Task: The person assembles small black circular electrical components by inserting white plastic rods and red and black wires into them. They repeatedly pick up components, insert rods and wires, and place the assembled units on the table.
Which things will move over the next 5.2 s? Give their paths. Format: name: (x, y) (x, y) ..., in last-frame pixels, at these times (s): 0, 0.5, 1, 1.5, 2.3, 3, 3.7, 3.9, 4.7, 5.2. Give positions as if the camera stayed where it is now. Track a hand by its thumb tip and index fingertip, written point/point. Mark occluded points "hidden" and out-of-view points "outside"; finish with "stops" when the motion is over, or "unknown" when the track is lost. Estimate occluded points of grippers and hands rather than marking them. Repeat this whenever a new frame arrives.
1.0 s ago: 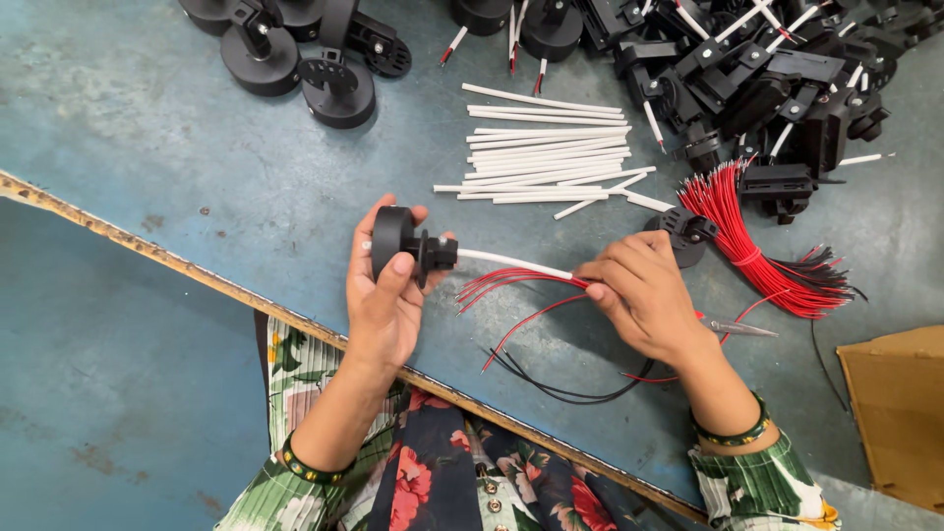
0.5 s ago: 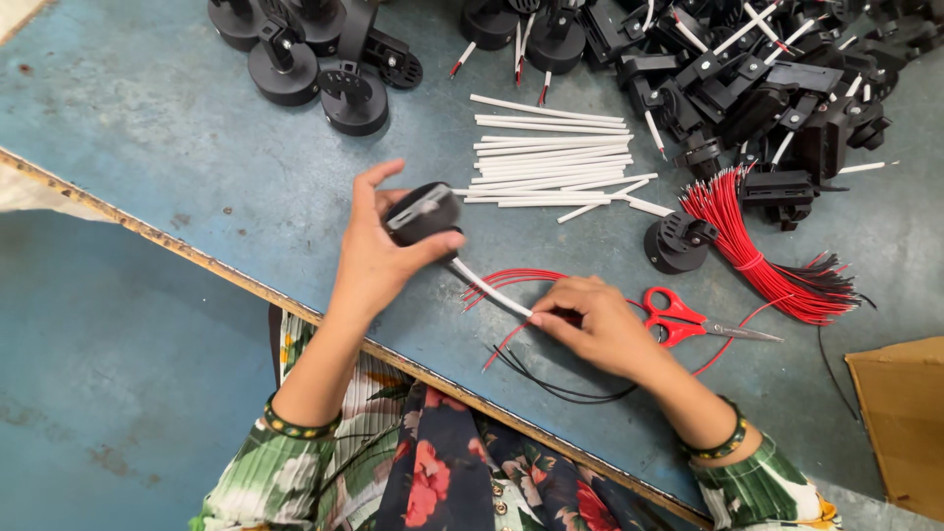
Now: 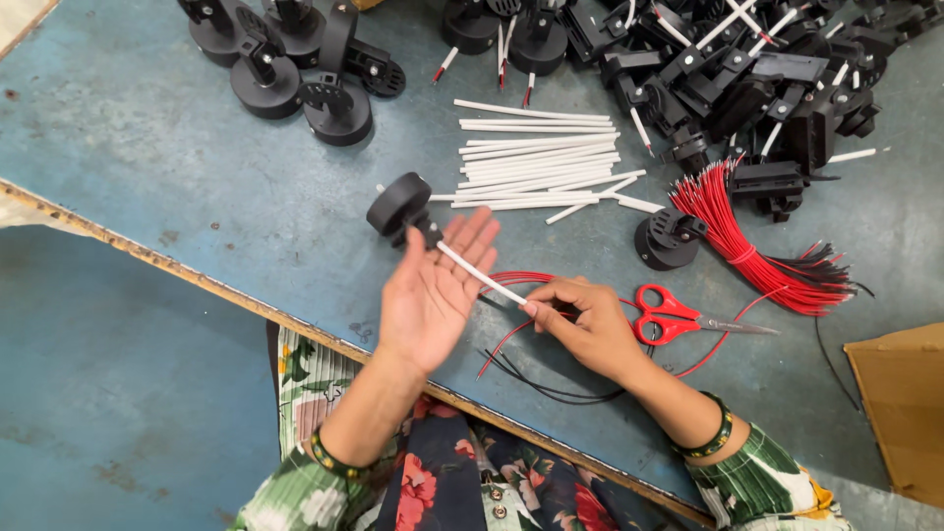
black circular component with bracket: (403, 209) (376, 252) (390, 245) (386, 243) (408, 254) (440, 253) (460, 255) (461, 263) (477, 282) (478, 281)
white tube with red and black wires inside: (481, 274) (478, 279) (483, 288) (482, 282) (495, 300) (506, 334) (513, 339) (513, 344) (508, 348) (504, 354)
left hand: (407, 229)/(460, 215) (489, 285)/(503, 273) (508, 295)/(514, 283) (501, 287)/(511, 277) (502, 331)/(518, 301) (412, 275)/(403, 225) (451, 239)/(451, 238) (445, 242)/(443, 243) (457, 273)/(455, 269) (444, 274)/(448, 278)
right hand: (529, 310)/(527, 309) (545, 309)/(552, 301) (544, 313)/(542, 328) (549, 307)/(545, 308) (595, 260)/(562, 267) (447, 301)/(457, 204) (445, 297)/(457, 215) (441, 297)/(460, 223) (462, 311)/(460, 235) (462, 310)/(453, 250)

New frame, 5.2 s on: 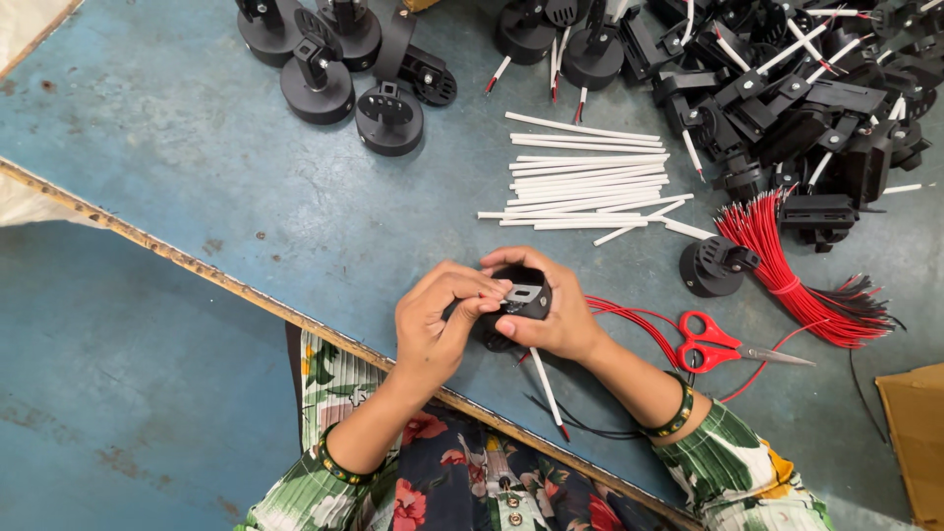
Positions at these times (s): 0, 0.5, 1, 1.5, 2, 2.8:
black circular component with bracket: (518, 299) (512, 300) (529, 294) (509, 292) (502, 299) (515, 274)
white tube with red and black wires inside: (543, 376) (536, 377) (538, 374) (529, 373) (527, 375) (522, 349)
left hand: (486, 292)/(489, 296) (467, 278)/(472, 289) (496, 307)/(508, 290) (480, 286)/(488, 290) (467, 293)/(475, 300) (435, 275)/(450, 235)
right hand: (501, 328)/(489, 264) (491, 331)/(485, 262) (500, 321)/(513, 239) (479, 330)/(493, 240) (474, 334)/(488, 256) (500, 286)/(506, 233)

